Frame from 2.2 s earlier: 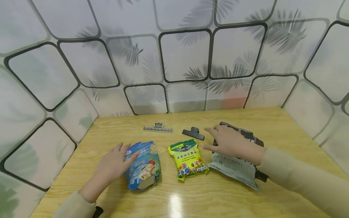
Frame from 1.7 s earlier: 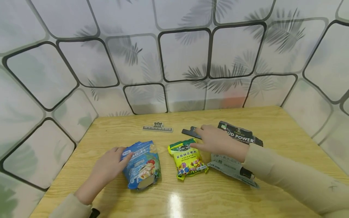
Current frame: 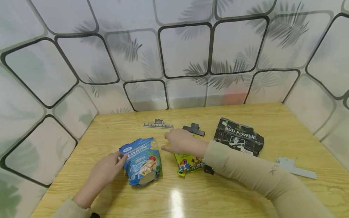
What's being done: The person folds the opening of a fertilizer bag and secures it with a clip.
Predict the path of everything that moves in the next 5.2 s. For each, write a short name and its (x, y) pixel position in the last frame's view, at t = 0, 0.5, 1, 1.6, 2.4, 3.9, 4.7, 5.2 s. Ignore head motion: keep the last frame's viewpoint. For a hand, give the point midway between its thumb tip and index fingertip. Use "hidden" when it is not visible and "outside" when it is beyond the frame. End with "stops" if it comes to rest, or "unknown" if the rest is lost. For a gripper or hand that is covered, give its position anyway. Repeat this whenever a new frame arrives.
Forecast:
left hand: (127, 157) (125, 163) (124, 165) (125, 167) (126, 168) (126, 163) (125, 159) (123, 158)
right hand: (164, 145) (162, 151) (160, 154) (158, 153) (156, 152) (156, 147) stops

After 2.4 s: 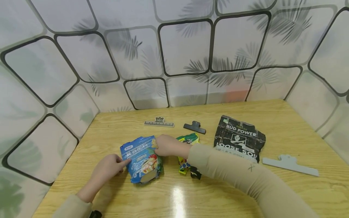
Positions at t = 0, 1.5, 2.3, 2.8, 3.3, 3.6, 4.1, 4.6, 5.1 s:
blue fertilizer bag: (142, 160) (143, 159) (143, 160) (142, 160) (142, 160) (142, 158) (140, 155) (139, 152) (139, 149)
left hand: (127, 166) (127, 161) (126, 158) (124, 156) (124, 156) (124, 154) (123, 151) (120, 146) (120, 143)
right hand: (157, 151) (157, 145) (157, 144) (156, 143) (156, 142) (156, 141) (155, 136) (155, 133) (153, 132)

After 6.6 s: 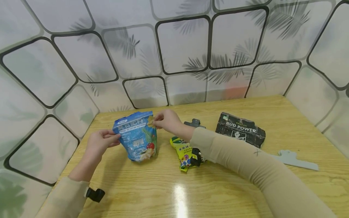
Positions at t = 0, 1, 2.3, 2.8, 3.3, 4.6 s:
left hand: (120, 135) (122, 131) (122, 132) (119, 129) stops

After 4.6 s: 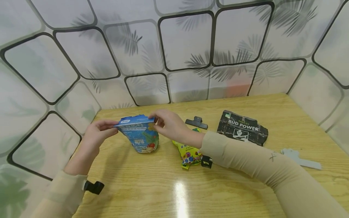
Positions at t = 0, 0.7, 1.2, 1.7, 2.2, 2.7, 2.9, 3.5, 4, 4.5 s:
left hand: (119, 125) (120, 126) (120, 126) (121, 128) (122, 130) stops

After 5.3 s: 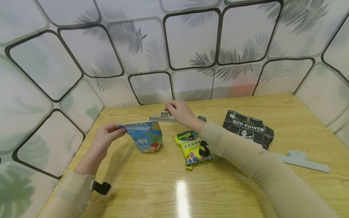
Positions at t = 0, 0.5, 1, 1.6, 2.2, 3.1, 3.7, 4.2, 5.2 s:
right hand: (165, 107) (169, 103) (167, 100) (167, 102) (170, 105) (169, 109) (168, 112) (167, 114) (169, 112)

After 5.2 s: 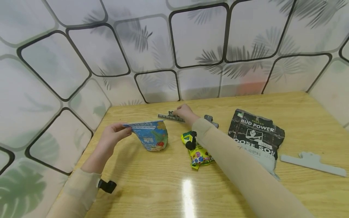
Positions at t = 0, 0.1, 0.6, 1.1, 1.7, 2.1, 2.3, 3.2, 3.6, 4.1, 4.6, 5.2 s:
right hand: (175, 111) (174, 112) (172, 113) (172, 113) (173, 113) (173, 113) (174, 113) (172, 114) (170, 116) (171, 118) (174, 114) (174, 114)

